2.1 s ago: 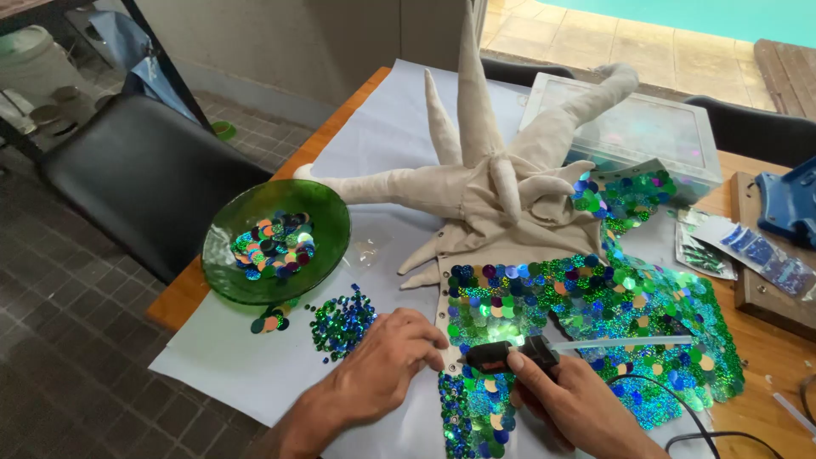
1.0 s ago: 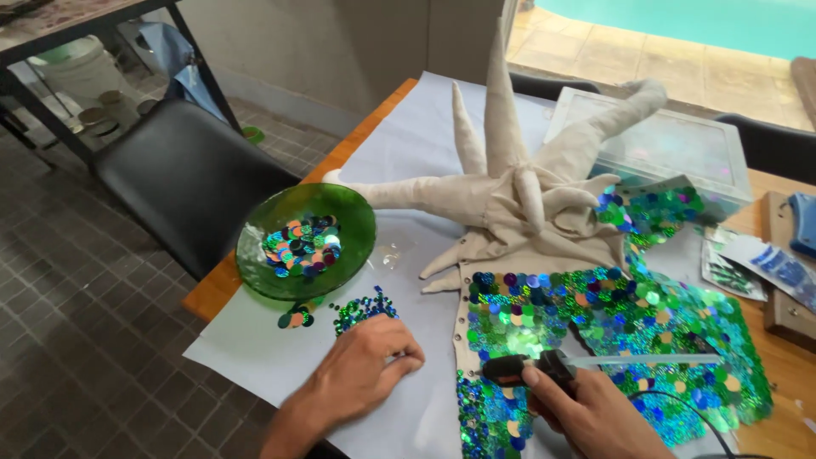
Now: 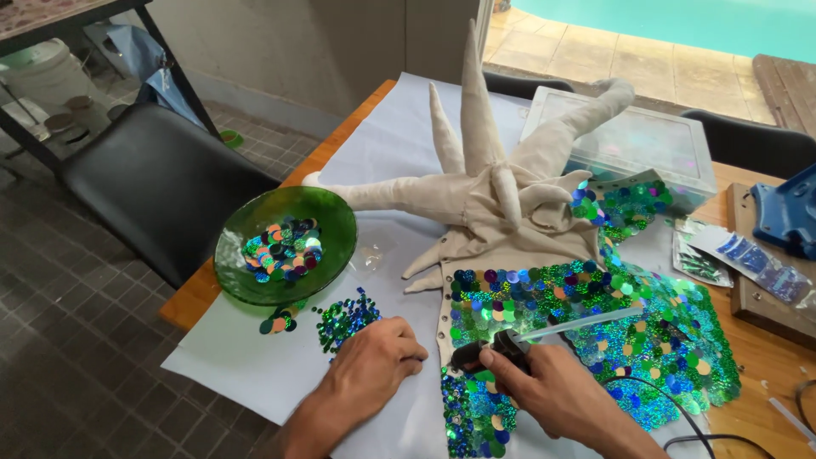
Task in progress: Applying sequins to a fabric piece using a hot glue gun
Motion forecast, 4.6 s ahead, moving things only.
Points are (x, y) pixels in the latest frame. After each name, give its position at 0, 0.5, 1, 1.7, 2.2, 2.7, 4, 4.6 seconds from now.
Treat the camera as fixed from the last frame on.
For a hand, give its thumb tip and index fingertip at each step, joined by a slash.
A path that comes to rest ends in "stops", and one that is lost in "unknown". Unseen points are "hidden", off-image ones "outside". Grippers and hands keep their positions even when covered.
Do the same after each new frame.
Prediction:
left hand: (421, 366)/(425, 357) (419, 354)/(421, 349) (426, 363)/(429, 356) (412, 360)/(413, 360) (425, 362)/(429, 353) (440, 364)/(437, 358) (432, 367)/(433, 358) (422, 374)/(421, 377)

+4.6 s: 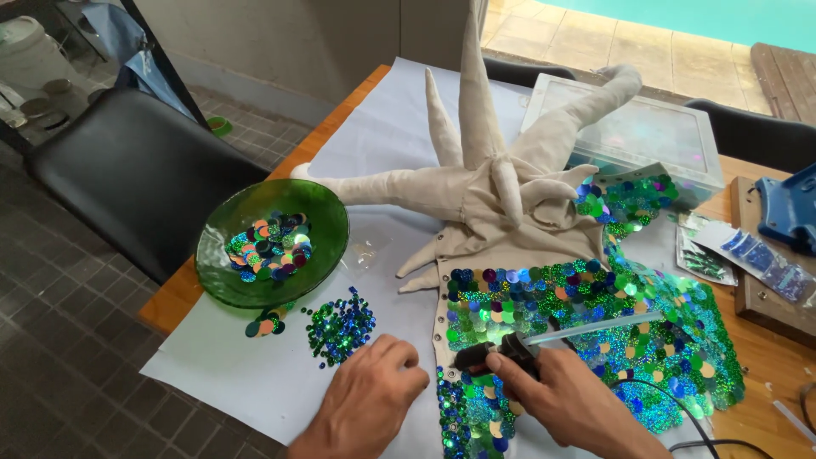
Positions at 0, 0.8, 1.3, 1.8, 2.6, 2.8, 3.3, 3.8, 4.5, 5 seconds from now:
black hot glue gun: (502, 356) (503, 386) (517, 380) (523, 373) (492, 358) (490, 356) (487, 364) (494, 360) stops
small green sequin: hidden (403, 406) (403, 406) (403, 406) hidden hidden hidden hidden (435, 374) hidden
left hand: (416, 379)/(415, 382) (529, 427)/(518, 420) unknown
right hand: (489, 354)/(522, 403) (509, 394)/(511, 390) (530, 387)/(540, 402) (558, 392)/(545, 372) (479, 363)/(518, 399) (476, 362)/(517, 394) (470, 374)/(524, 404) (482, 366)/(521, 407) (475, 366)/(526, 396) (476, 369)/(535, 397)

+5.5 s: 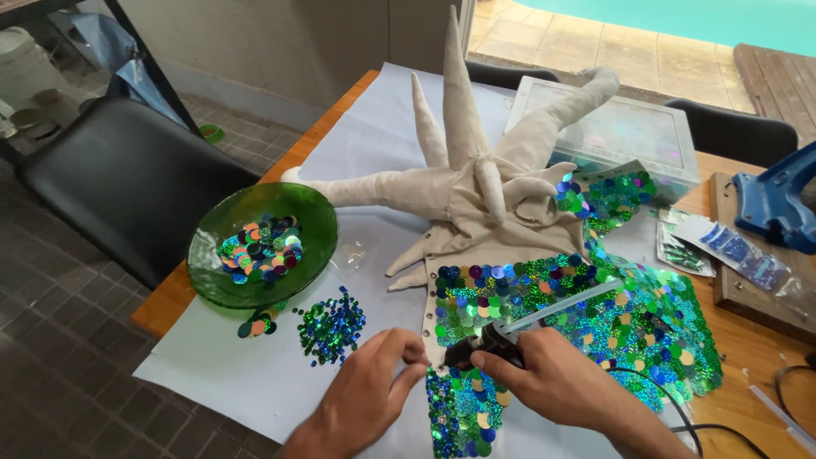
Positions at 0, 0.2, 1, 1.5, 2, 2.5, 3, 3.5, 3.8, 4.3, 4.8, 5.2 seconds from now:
black hot glue gun: (486, 347) (488, 346) (506, 314) (517, 308) (509, 311) (492, 335) (478, 347) (474, 343) (472, 344) (472, 347) (486, 351) (489, 358)
left hand: (426, 368)/(423, 360) (413, 378)/(427, 371) (404, 382)/(441, 373) (352, 344)/(349, 319) (338, 351)/(344, 331) (355, 338)/(351, 340) (398, 355)/(397, 348) (408, 357)/(413, 351) (406, 367)/(407, 360) (426, 354)/(420, 354) (518, 339)/(516, 344) (505, 334)/(507, 344)
right hand: (475, 356)/(524, 382) (474, 354)/(529, 381) (492, 323)/(517, 362) (505, 312)/(515, 347) (498, 318)/(517, 359) (482, 342)/(517, 371) (464, 354)/(506, 383) (458, 355)/(518, 382) (458, 356)/(517, 385) (458, 355)/(521, 387) (471, 362)/(491, 372) (466, 363)/(499, 381)

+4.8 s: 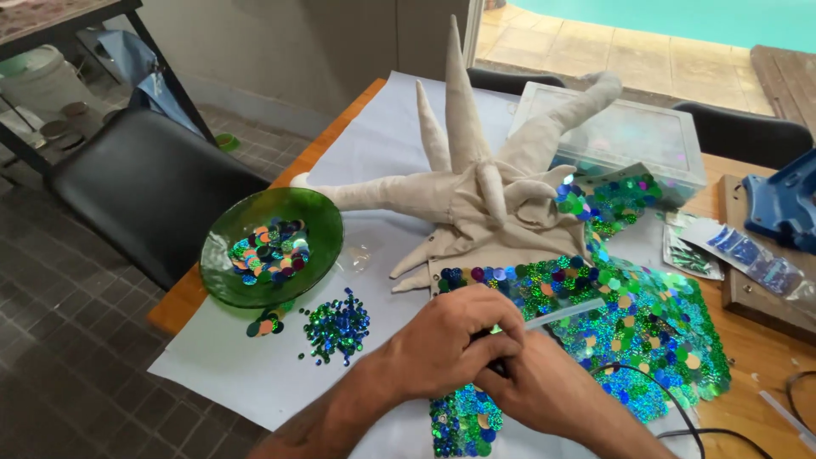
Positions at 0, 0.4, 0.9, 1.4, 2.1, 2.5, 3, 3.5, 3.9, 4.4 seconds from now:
black hot glue gun: (487, 349) (489, 356) (487, 357) (486, 362) (543, 363) stops
left hand: (516, 336)/(514, 341) (503, 331)/(505, 340) (503, 332)/(504, 342) (500, 345)/(501, 351) (441, 361)/(437, 354) (437, 366)/(440, 359) (433, 364)/(439, 354) (437, 373)/(445, 363) (427, 360)/(441, 353) (408, 361)/(441, 362)
right hand: (473, 361)/(493, 372) (469, 362)/(501, 380) (468, 363)/(505, 384) (470, 367)/(506, 387) (531, 365)/(546, 424) (531, 365)/(540, 424) (530, 366)/(538, 419) stops

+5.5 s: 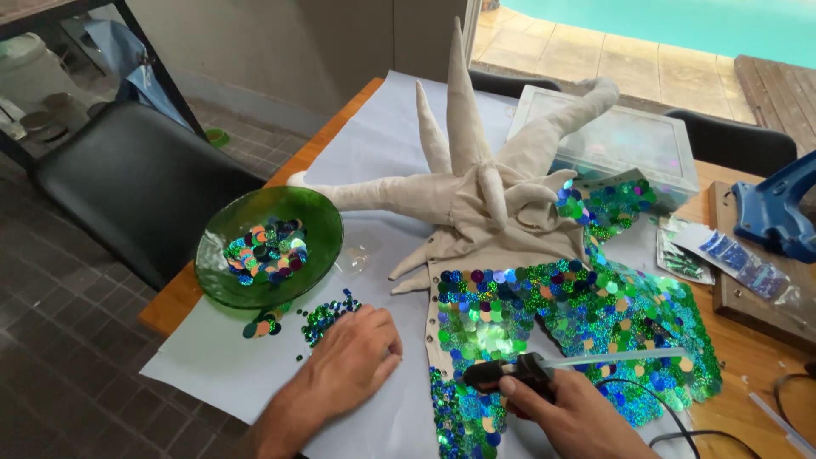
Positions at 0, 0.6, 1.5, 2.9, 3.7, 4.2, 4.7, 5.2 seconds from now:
black hot glue gun: (514, 374) (492, 370) (495, 374) (553, 365) (539, 373) (499, 370) stops
left hand: (400, 361)/(395, 361) (436, 379)/(433, 377) (443, 379)/(438, 380) (331, 363)/(333, 351) (315, 361)/(312, 363) (436, 382)/(432, 380) (440, 376)/(442, 377) (446, 379)/(448, 378)
right hand: (500, 383)/(498, 407) (478, 375)/(520, 405) (477, 384)/(533, 416) (542, 364)/(533, 391) (529, 382)/(527, 399) (487, 370)/(510, 411) (478, 372)/(512, 406) (477, 372)/(530, 407)

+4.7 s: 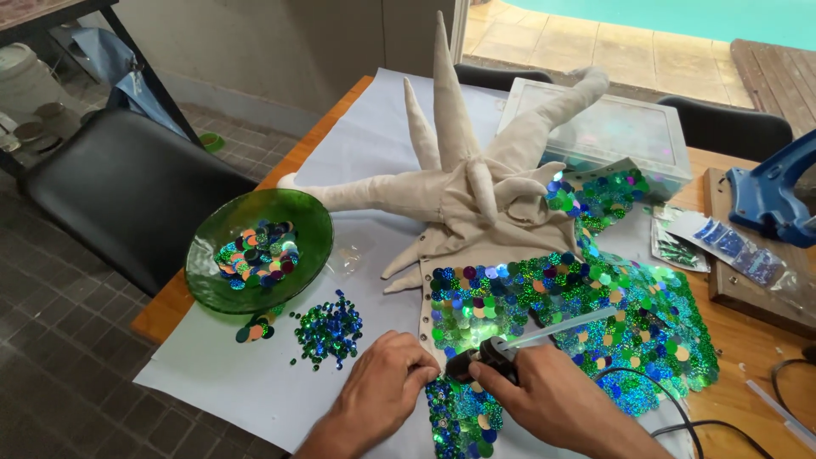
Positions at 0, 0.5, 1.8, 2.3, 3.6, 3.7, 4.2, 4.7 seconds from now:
black hot glue gun: (487, 361) (487, 360) (500, 360) (502, 362) (526, 348) (531, 348) (552, 337) (545, 333)
left hand: (435, 369)/(438, 370) (441, 372)/(443, 371) (437, 378)/(444, 365) (421, 368)/(449, 370) (458, 385)/(460, 341) (455, 380)/(464, 377) (22, 354)/(24, 376) (254, 359)/(259, 325)
right hand: (471, 365)/(507, 397) (472, 365)/(525, 398) (490, 364)/(510, 409) (492, 367)/(513, 407) (524, 347)/(501, 381) (531, 347)/(502, 376) (551, 335)/(518, 350) (544, 330)/(519, 346)

